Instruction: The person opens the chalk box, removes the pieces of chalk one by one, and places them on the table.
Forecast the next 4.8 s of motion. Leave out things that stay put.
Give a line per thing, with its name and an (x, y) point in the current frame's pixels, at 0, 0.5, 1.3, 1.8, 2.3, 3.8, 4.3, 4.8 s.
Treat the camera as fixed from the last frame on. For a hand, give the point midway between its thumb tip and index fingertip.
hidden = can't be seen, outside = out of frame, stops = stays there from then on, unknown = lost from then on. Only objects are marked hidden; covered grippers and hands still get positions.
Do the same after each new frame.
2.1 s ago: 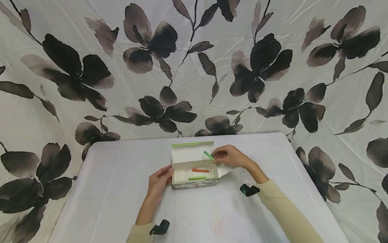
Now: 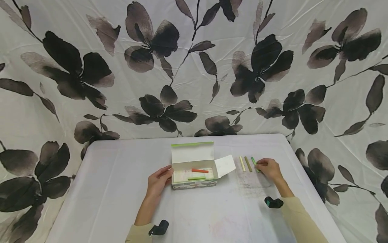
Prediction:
lime green chalk stick: (196, 178) (196, 178) (196, 178) (196, 178) (196, 178) (204, 171) (217, 158) (236, 149)
right hand: (250, 164) (245, 150) (212, 153) (194, 169) (190, 174) (196, 168) (210, 156) (229, 148)

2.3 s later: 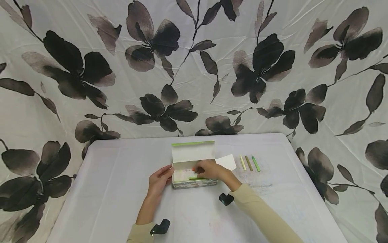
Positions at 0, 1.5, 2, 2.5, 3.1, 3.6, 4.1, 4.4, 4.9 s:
lime green chalk stick: (197, 178) (205, 170) (218, 157) (237, 149) (254, 152) (260, 160) (260, 164) stops
right hand: (191, 174) (197, 168) (211, 155) (230, 147) (247, 150) (252, 158) (254, 162) (255, 159) (251, 152)

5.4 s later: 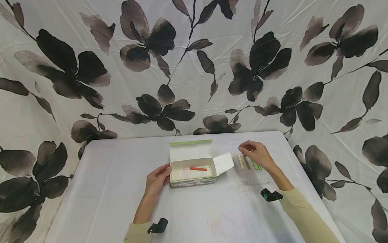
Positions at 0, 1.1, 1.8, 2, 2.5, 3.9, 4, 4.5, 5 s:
red chalk stick: hidden hidden (194, 179) (194, 179) (196, 178) (227, 150) (230, 149) (247, 151) (259, 156)
right hand: (233, 148) (195, 165) (190, 175) (191, 177) (191, 176) (220, 150) (224, 149) (240, 151) (252, 154)

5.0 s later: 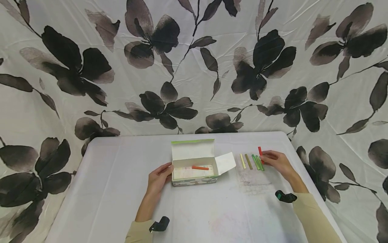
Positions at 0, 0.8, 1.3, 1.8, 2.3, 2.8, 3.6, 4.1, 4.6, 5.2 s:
red chalk stick: (261, 155) (264, 163) stops
right hand: (254, 154) (258, 163) (259, 155) (251, 149) (232, 148) (211, 156) (194, 169) stops

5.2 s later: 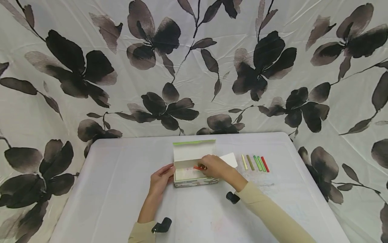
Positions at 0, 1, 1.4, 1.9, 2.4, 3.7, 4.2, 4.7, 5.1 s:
dark orange chalk stick: (199, 169) (226, 155) (238, 156) (249, 164) (250, 177) stops
right hand: (194, 169) (219, 154) (232, 155) (242, 163) (243, 175) (242, 156) (227, 151) (208, 160) (200, 168)

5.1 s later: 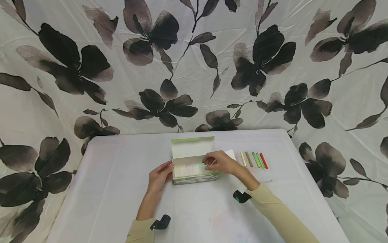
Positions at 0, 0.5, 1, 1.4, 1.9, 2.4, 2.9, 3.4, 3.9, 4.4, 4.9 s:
light orange chalk stick: hidden (197, 176) (197, 174) (198, 172) (203, 161) (216, 154) (234, 150) (250, 159) (254, 171) (253, 175) (254, 175)
right hand: (198, 165) (194, 172) (193, 175) (194, 171) (198, 162) (210, 154) (228, 150) (243, 158) (247, 170) (246, 173) (247, 161)

